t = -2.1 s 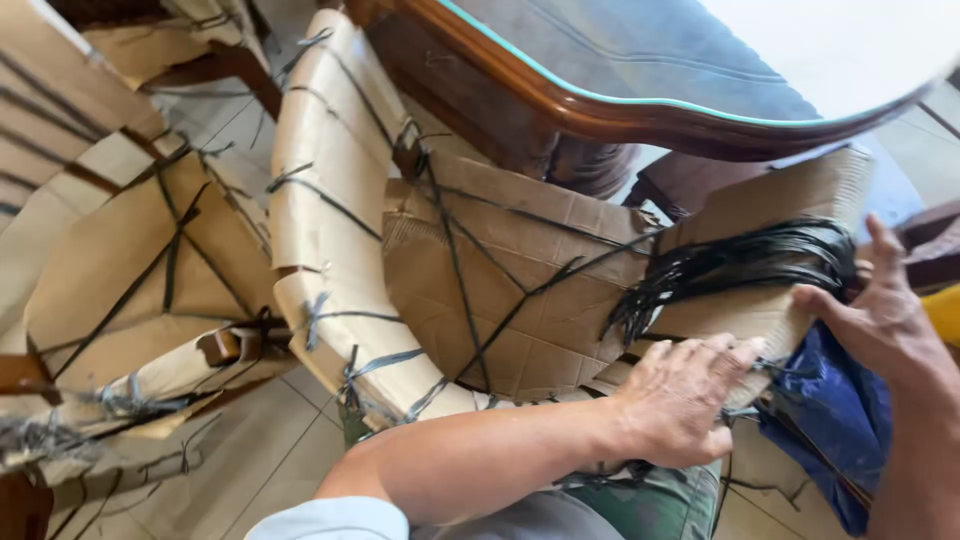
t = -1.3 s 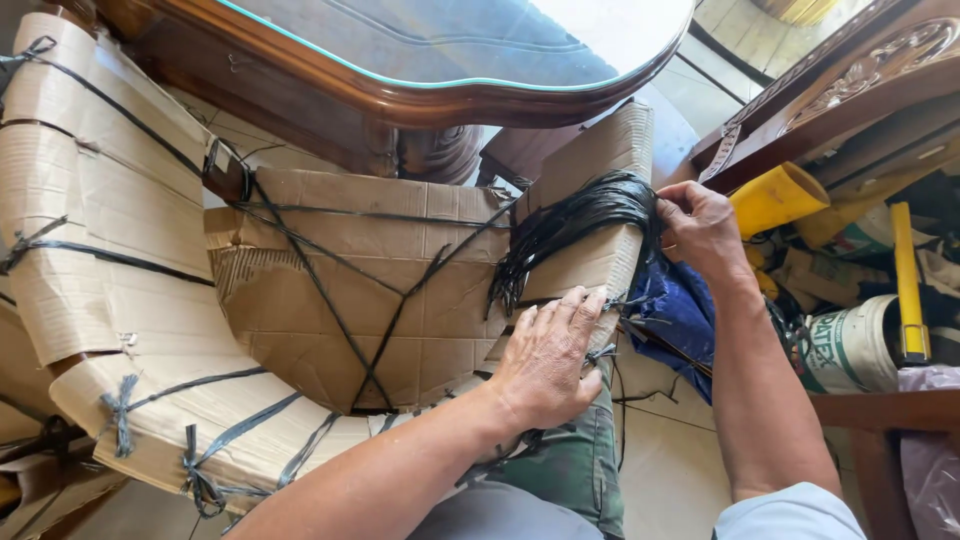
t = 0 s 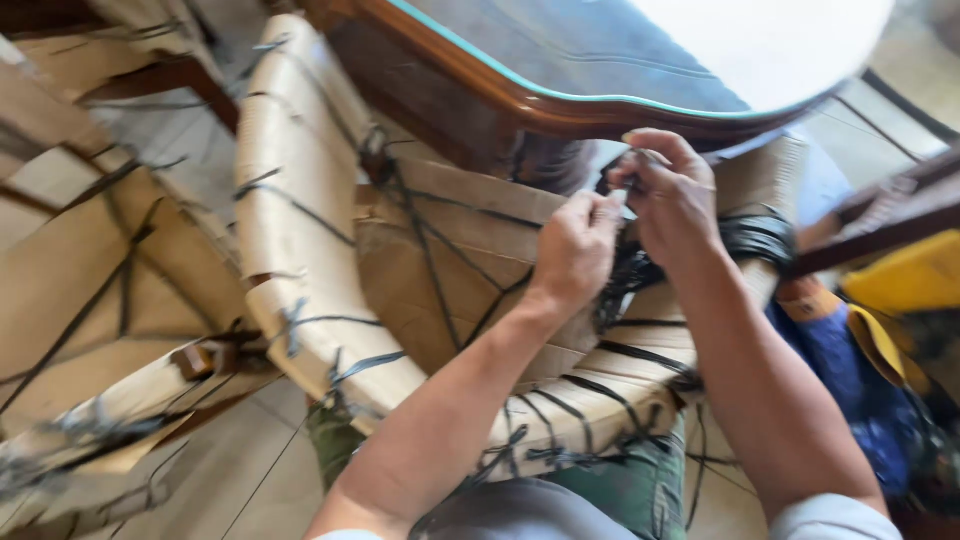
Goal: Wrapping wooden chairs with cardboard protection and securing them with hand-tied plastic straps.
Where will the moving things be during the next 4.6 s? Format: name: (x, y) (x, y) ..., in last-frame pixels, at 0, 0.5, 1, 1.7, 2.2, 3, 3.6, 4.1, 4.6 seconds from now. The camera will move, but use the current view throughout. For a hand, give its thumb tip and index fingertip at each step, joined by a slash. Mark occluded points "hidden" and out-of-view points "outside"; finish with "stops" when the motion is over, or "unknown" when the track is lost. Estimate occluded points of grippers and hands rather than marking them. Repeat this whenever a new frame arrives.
black plastic strap: (615, 187) (508, 223) (449, 231) (382, 182) (406, 280) (397, 273) (343, 208) (269, 198) (280, 205)
left hand: (621, 198)/(619, 225) (498, 240)/(497, 251) (420, 228)/(419, 246) (229, 179)/(237, 197) (313, 258)/(324, 275) (312, 269)/(306, 283) (199, 232)/(208, 258) (247, 158)/(255, 193) (274, 217)/(280, 208)
right hand: (636, 158)/(635, 136) (514, 220)/(496, 168) (481, 234)/(480, 243) (425, 202)/(422, 204) (413, 282)/(408, 282) (410, 270)/(411, 281) (372, 197)/(379, 219) (276, 215)/(278, 209) (277, 186)/(274, 204)

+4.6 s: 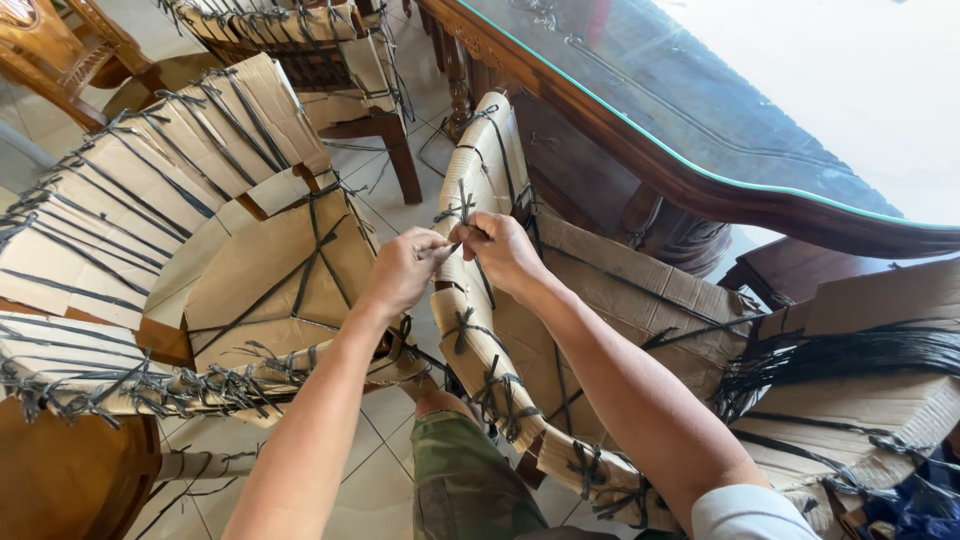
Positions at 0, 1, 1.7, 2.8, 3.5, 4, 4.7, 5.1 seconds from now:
left hand: (447, 255)/(451, 248) (463, 247)/(463, 268) (448, 234)/(449, 249) (442, 226)/(437, 252) (459, 223)/(460, 241) (450, 211)/(437, 224) (421, 235)/(418, 257) (395, 213)/(402, 237)
right hand: (458, 231)/(452, 245) (455, 246)/(451, 209) (483, 216)/(480, 237) (444, 249)/(450, 237) (461, 252)/(460, 225) (462, 255)/(459, 260) (455, 251)/(461, 251) (472, 260)/(480, 271)

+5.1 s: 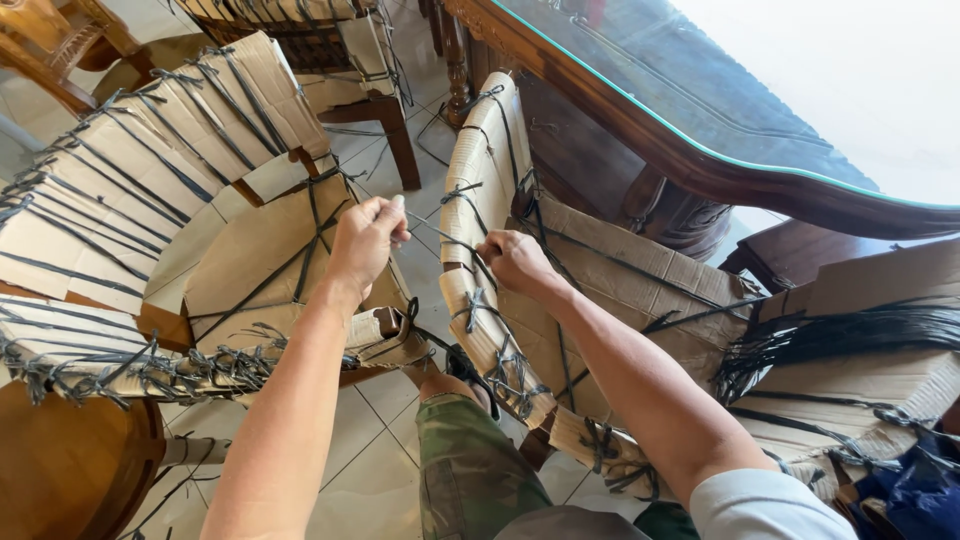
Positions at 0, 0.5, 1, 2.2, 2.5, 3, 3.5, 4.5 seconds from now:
left hand: (400, 200)/(406, 224) (449, 243)/(436, 268) (456, 222)/(451, 230) (460, 233)/(468, 233) (461, 250)/(473, 248) (455, 226)/(453, 245) (440, 213)/(450, 216) (442, 229)/(437, 221)
right hand: (477, 249)/(484, 260) (486, 247)/(486, 260) (489, 247)/(487, 263) (487, 248)/(483, 259) (477, 235)/(476, 244) (478, 245)/(478, 227) (496, 210)/(497, 240) (459, 271)/(474, 295)

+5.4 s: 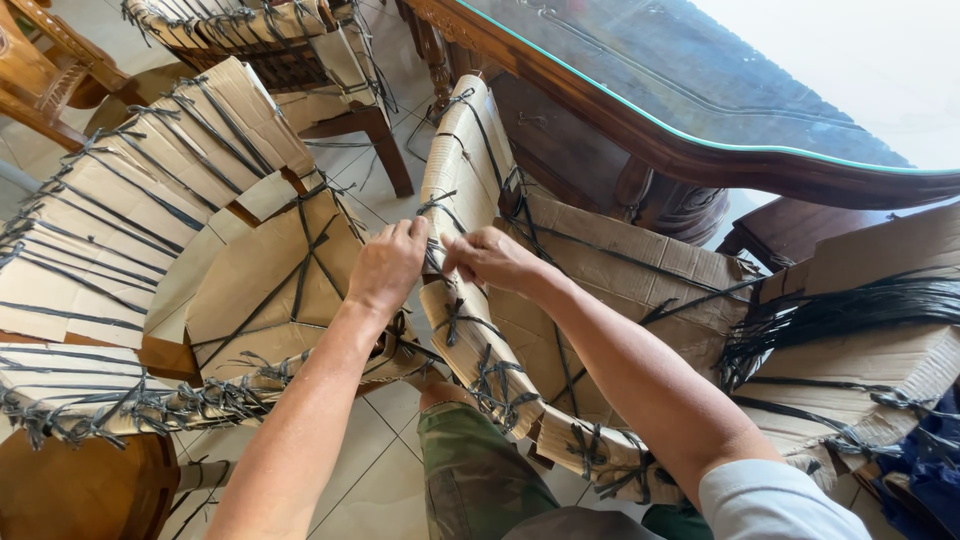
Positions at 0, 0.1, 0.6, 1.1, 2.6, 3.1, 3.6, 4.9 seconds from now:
black plastic strap: hidden hidden hidden hidden hidden hidden (949, 293) outside
left hand: (409, 237)/(415, 229) (411, 238)/(416, 240) (421, 241)/(424, 250) (432, 247)/(422, 250) (342, 279)/(353, 293) unknown
right hand: (442, 242)/(446, 271) (448, 231)/(438, 237) (439, 247)/(431, 243) (444, 245)/(441, 238) outside outside (937, 280)/(940, 282) outside

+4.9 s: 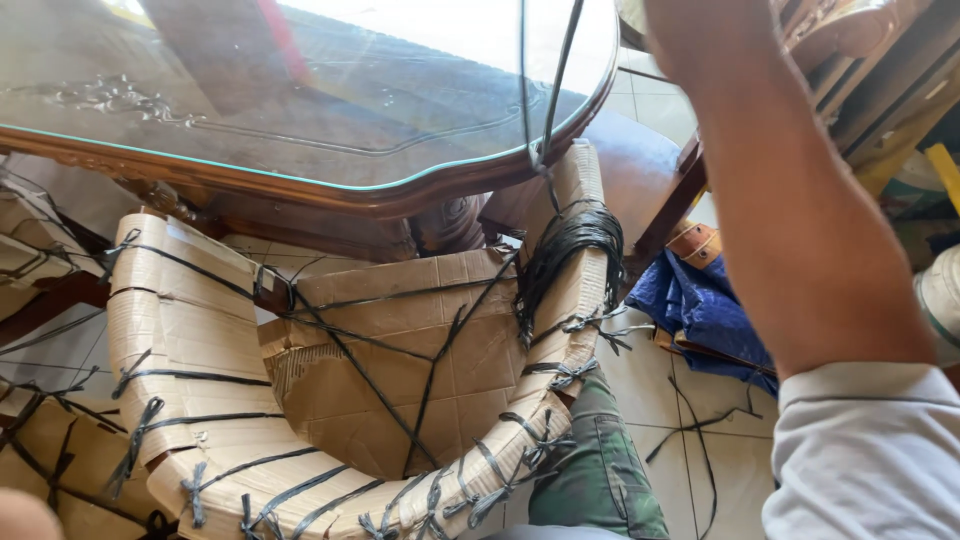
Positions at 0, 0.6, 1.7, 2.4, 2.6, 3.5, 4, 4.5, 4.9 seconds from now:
black plastic strap: (546, 127) (334, 297) (352, 328) (351, 295) (360, 332) (357, 302) (364, 320) (329, 304) (369, 311)
left hand: (14, 439)/(15, 419) (306, 279)/(325, 309) (350, 329)/(344, 286) (295, 285)/(317, 268) (335, 296)/(345, 305) (310, 297)/(323, 325) (348, 316)/(354, 338) (194, 305)/(210, 315) (369, 315)/(370, 317)
right hand: outside (349, 291)/(340, 282) (373, 299)/(380, 312) (378, 315)/(381, 321) (370, 319)/(370, 324) (400, 301)/(414, 310) (368, 313)/(382, 336) (413, 299)/(430, 309) (372, 302)/(365, 291)

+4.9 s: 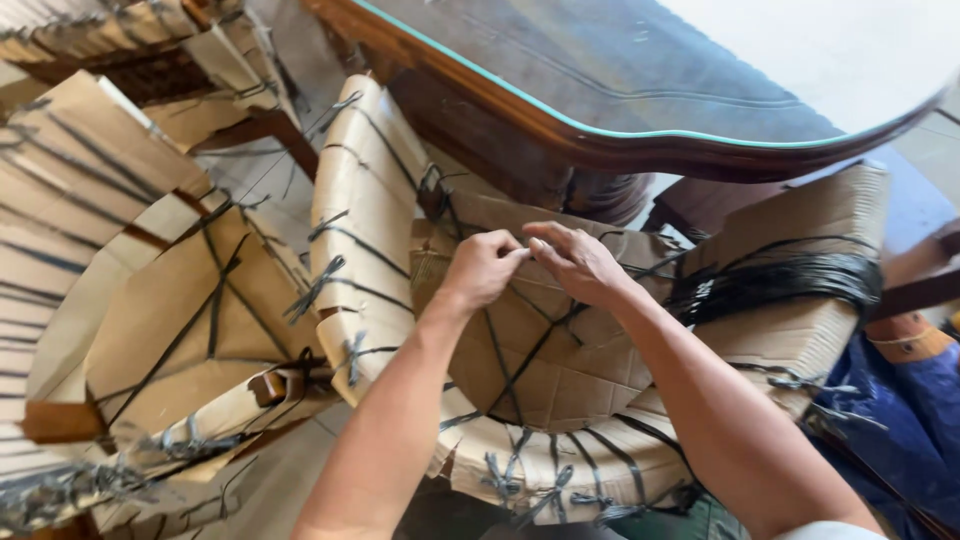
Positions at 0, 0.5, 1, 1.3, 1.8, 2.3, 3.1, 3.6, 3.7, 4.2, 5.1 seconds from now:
black plastic strap: (526, 252) (511, 234) (495, 251) (446, 280) (443, 255) (400, 203) (327, 183) (327, 176) (322, 175) (315, 184) (338, 193)
left hand: (523, 255)/(522, 257) (474, 208)/(476, 232) (350, 253)/(352, 252) (378, 273)/(377, 270) (344, 231)/(351, 239) (327, 187)/(330, 183) (345, 201)/(348, 213) (323, 176)/(329, 179) (316, 172)/(325, 177) (317, 175)/(326, 195) (323, 178)/(331, 200)
right hand: (539, 246)/(531, 231) (544, 238)/(541, 249) (518, 257)/(516, 257) (456, 286)/(450, 285) (463, 261)/(464, 265) (424, 194)/(434, 213) (320, 166)/(306, 159) (343, 159)/(327, 141) (337, 158)/(320, 137) (320, 153)/(302, 132) (337, 170)/(319, 139)

